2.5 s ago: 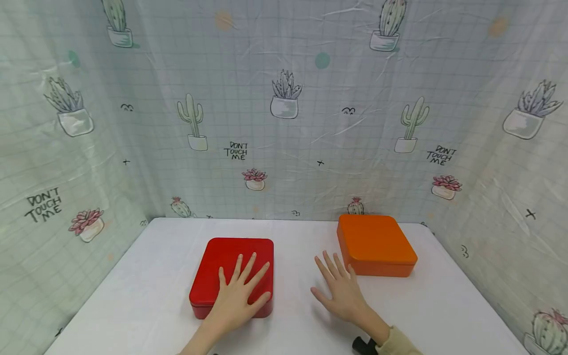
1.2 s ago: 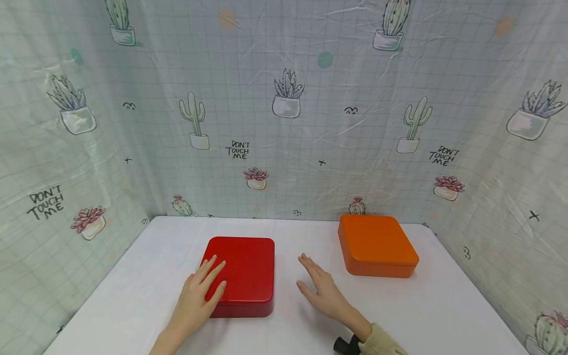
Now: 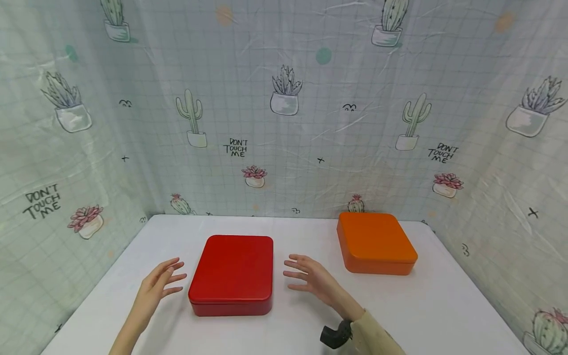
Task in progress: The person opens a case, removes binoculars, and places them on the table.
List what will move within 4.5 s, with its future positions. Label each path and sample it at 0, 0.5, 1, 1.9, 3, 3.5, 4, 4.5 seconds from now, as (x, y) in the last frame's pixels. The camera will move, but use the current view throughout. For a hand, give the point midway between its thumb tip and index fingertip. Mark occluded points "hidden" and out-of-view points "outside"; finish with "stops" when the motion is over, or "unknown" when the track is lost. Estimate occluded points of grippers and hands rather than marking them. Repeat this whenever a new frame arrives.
left hand: (175, 265) (165, 260) (172, 263) (181, 267) (181, 273) (186, 279) (188, 285) (191, 287)
right hand: (291, 259) (290, 260) (284, 263) (281, 263) (281, 266) (278, 269) (275, 275) (273, 281)

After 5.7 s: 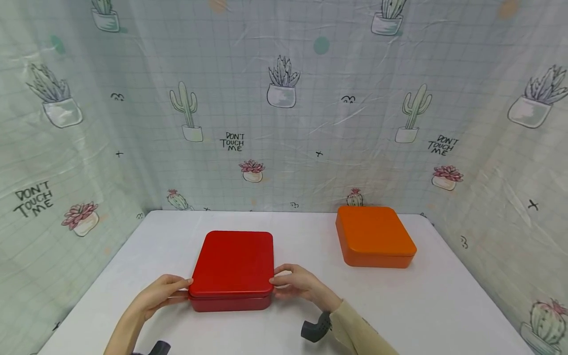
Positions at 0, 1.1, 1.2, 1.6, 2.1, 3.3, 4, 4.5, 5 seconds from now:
red square tin lid: (233, 261) (233, 258) (233, 258) (235, 256) (236, 252) (214, 260) (196, 266) (179, 268) (167, 272)
left hand: (190, 286) (189, 284) (189, 284) (191, 281) (191, 276) (162, 285) (141, 291) (120, 295) (105, 297)
right hand: (270, 277) (268, 276) (268, 276) (270, 274) (270, 272) (251, 279) (241, 276) (229, 277) (217, 280)

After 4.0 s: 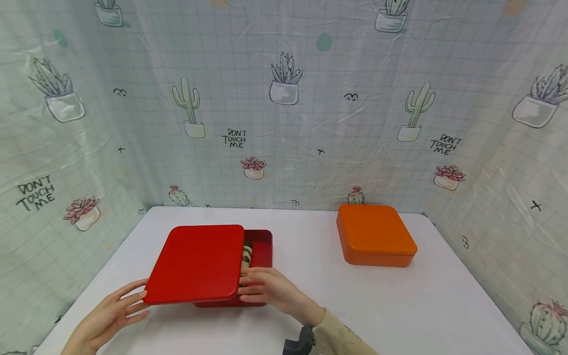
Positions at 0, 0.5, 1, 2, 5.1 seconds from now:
red square tin lid: (197, 262) (180, 264) (168, 268) (146, 275) (157, 276)
left hand: (142, 286) (122, 290) (106, 292) (84, 299) unknown
right hand: (241, 273) (229, 274) (218, 277) (193, 284) (215, 277)

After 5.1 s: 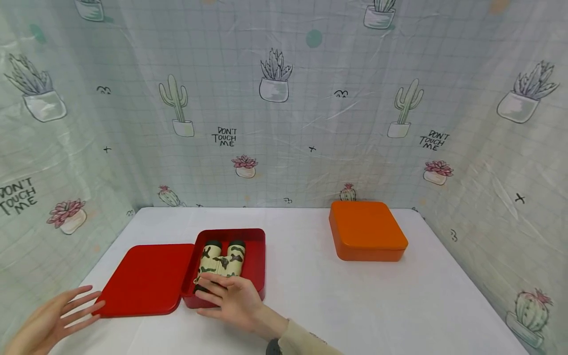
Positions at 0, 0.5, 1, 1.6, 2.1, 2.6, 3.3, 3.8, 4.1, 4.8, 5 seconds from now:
right hand: (207, 278) (224, 268) (232, 263) (236, 262) (235, 263) (233, 266) (221, 270) stops

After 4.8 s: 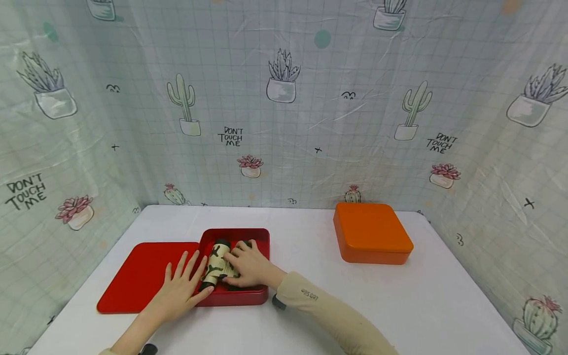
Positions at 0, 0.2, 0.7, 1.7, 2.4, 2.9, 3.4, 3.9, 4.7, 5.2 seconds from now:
camouflage binoculars: (227, 264) (228, 264) (229, 263) (234, 263) (238, 260) (240, 254) (248, 256) (262, 259) (290, 262) (299, 265)
right hand: (222, 270) (222, 269) (223, 270) (227, 269) (230, 265) (234, 259) (243, 261) (257, 265) (286, 269) (297, 272)

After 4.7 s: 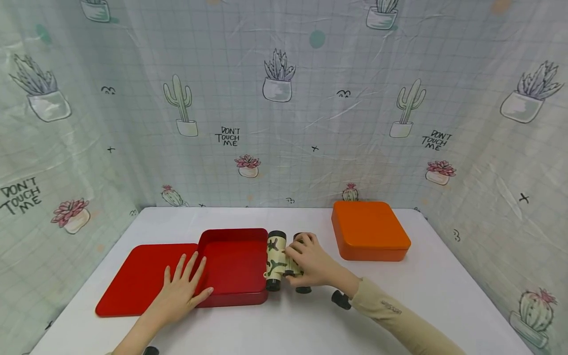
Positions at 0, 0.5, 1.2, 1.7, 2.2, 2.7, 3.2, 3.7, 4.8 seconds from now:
right hand: (286, 268) (296, 271) (295, 271) (294, 271) (294, 270) (296, 270) (309, 271) (330, 268) (387, 243)

